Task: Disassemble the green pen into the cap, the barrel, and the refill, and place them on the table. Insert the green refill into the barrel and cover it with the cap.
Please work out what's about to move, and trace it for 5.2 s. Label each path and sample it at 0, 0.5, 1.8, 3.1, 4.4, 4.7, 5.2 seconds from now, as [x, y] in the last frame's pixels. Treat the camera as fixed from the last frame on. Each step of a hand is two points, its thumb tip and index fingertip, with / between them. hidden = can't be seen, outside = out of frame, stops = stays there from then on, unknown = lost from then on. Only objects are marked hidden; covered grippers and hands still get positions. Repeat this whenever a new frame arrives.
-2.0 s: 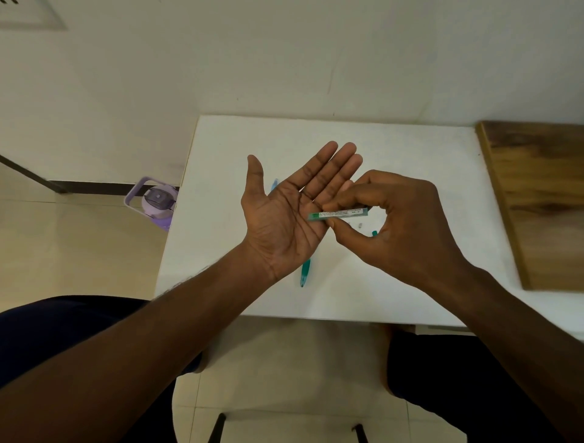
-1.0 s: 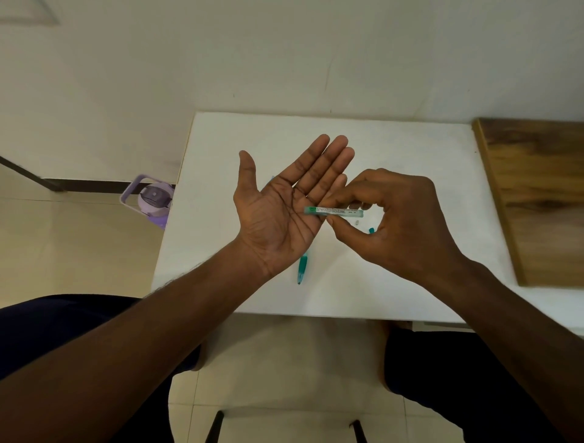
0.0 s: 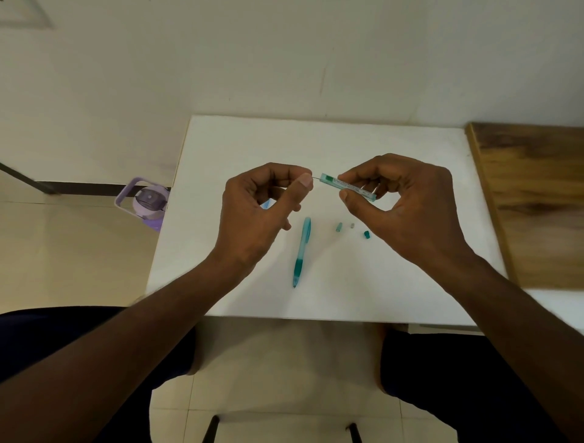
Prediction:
green mechanical pencil: [301, 252] [301, 252] [301, 252] [329, 210] [312, 212] [307, 212] [317, 205]
clear green lead case: [348, 186] [340, 192] hidden hidden [378, 212] stops
thin pencil lead: [316, 178] [298, 165] [341, 194] [351, 173] hidden hidden hidden
tiny white eraser: [352, 226] [352, 226] [352, 226] [352, 226] hidden [348, 225] [335, 186]
left hand: [302, 175]/[303, 173] [275, 145]/[273, 150] [321, 233]/[293, 224] [332, 219]/[320, 207] [324, 203]/[310, 198] [324, 206]/[310, 201] [326, 212]/[315, 203]
right hand: [344, 188]/[344, 178] [335, 196]/[335, 189] [338, 207]/[339, 201] [345, 180]/[357, 160] [348, 223]/[350, 222] [350, 218]/[351, 221] [343, 180]/[340, 178]

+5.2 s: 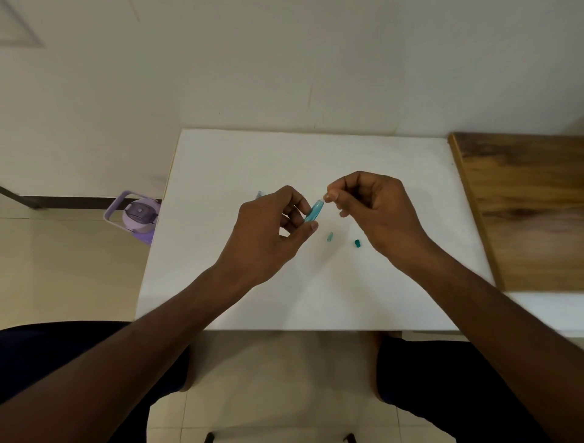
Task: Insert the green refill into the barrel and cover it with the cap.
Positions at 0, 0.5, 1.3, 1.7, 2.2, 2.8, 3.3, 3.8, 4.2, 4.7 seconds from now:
green mechanical pencil: [306, 222] [304, 223] [303, 224] [302, 220] [302, 212] [300, 218] [300, 207] [294, 228] [294, 220] [306, 214]
tiny white eraser: [325, 197] [326, 201] [334, 212] [334, 209] [333, 197] [330, 203] [318, 181] [309, 186] [310, 185] hidden
translucent green pencil cap: [330, 237] [330, 237] [330, 237] [330, 237] [330, 237] [330, 237] [330, 237] [328, 221] [326, 209] [324, 192]
left hand: [316, 223]/[305, 215] [312, 225]/[305, 215] [313, 225]/[309, 219] [312, 222]/[309, 215] [311, 214]/[307, 206] [313, 218]/[308, 213] [308, 201]/[306, 184] [306, 202]/[308, 178] [303, 204]/[302, 196] [312, 212]/[313, 206]
right hand: [332, 191]/[330, 190] [330, 198]/[338, 186] [336, 210]/[353, 185] [337, 207]/[351, 183] [339, 191]/[336, 188] [336, 201]/[332, 203] [357, 208]/[358, 207] [324, 227]/[329, 222] [326, 224]/[321, 220] [335, 189]/[330, 185]

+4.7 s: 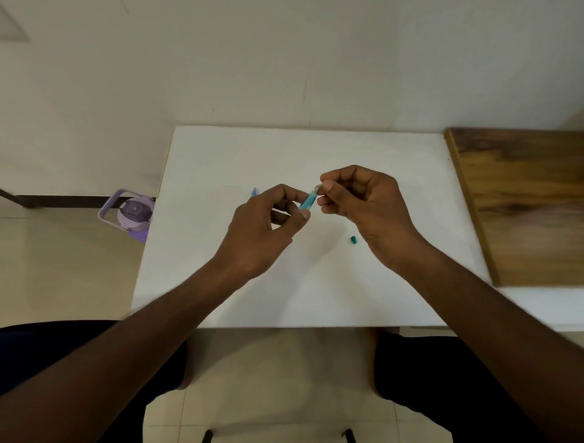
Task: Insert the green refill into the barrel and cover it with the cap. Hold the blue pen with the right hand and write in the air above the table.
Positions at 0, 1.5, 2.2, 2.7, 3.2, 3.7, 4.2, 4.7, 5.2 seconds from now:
green mechanical pencil: [300, 210] [297, 249] [297, 249] [297, 249] [297, 249] [297, 249] [297, 249] [297, 249] [291, 244]
blue mechanical pencil: [254, 193] [254, 193] [254, 193] [254, 193] [254, 193] [254, 193] [252, 208] [251, 220] [260, 208]
clear green lead case: hidden [356, 210] [369, 191] [367, 202] [330, 219] [324, 225] [339, 215] [370, 212] [367, 220]
translucent green pencil cap: [318, 188] [299, 212] [299, 212] [299, 212] [299, 212] [299, 212] [299, 212] [299, 212] [291, 210]
dark green lead case cap: [353, 240] [353, 240] [353, 240] [326, 229] [299, 217] [301, 230] [323, 210] [365, 210] [364, 208]
left hand: [307, 209]/[308, 202] [303, 231]/[285, 224] [349, 236]/[361, 218] [343, 210]/[340, 212] [294, 220]/[294, 220] [295, 233]/[295, 233] [310, 218]/[303, 214] [264, 224]/[239, 226] [269, 213]/[255, 213]
right hand: [329, 185]/[324, 181] [353, 210]/[360, 203] [363, 195]/[365, 188] [358, 209]/[359, 201] [320, 222]/[316, 216] [316, 226]/[308, 219] [335, 218]/[334, 213] [352, 215]/[369, 208] [279, 257]/[285, 244]

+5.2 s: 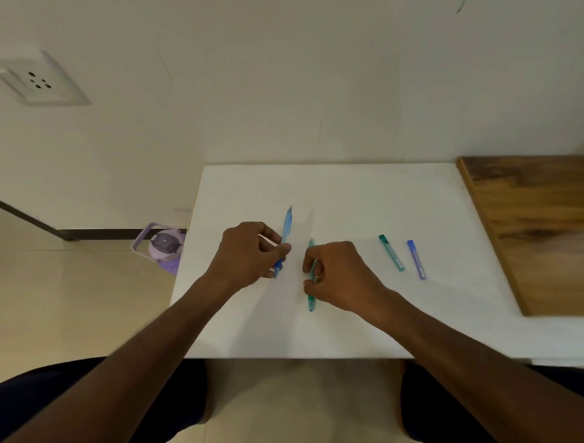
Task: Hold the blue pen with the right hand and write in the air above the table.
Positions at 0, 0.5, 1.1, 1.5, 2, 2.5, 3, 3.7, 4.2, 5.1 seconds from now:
green mechanical pencil: [312, 274] [315, 272] [337, 260] stops
blue mechanical pencil: [284, 241] [260, 238] [267, 239] [298, 188] [289, 210] [305, 192] [302, 201] [315, 205] [317, 201] [313, 204]
left hand: [290, 244]/[278, 244] [280, 240]/[269, 236] [290, 242]/[280, 234] [281, 251]/[278, 256] [293, 293]/[272, 239] [298, 284]/[276, 239] stops
right hand: [301, 286]/[306, 274] [301, 273]/[315, 253] [294, 189]/[274, 213] [350, 142]/[329, 174] [333, 156]/[339, 195] [338, 141]/[340, 186] [340, 149]/[343, 198] [340, 158]/[346, 193] [346, 153]/[347, 192] [338, 153]/[342, 190]

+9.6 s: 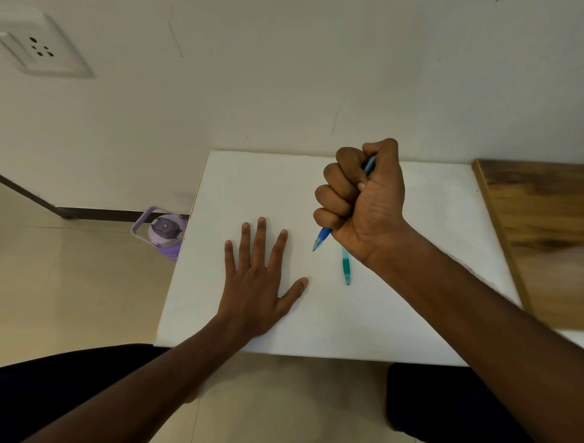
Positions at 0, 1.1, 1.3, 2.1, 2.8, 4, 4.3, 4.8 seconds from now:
right hand: [357, 150]/[365, 187] [356, 146]/[368, 190] [350, 150]/[366, 190] [344, 150]/[362, 191] [339, 148]/[355, 194] [339, 152]/[358, 195] [338, 149]/[356, 195] [347, 146]/[360, 190]

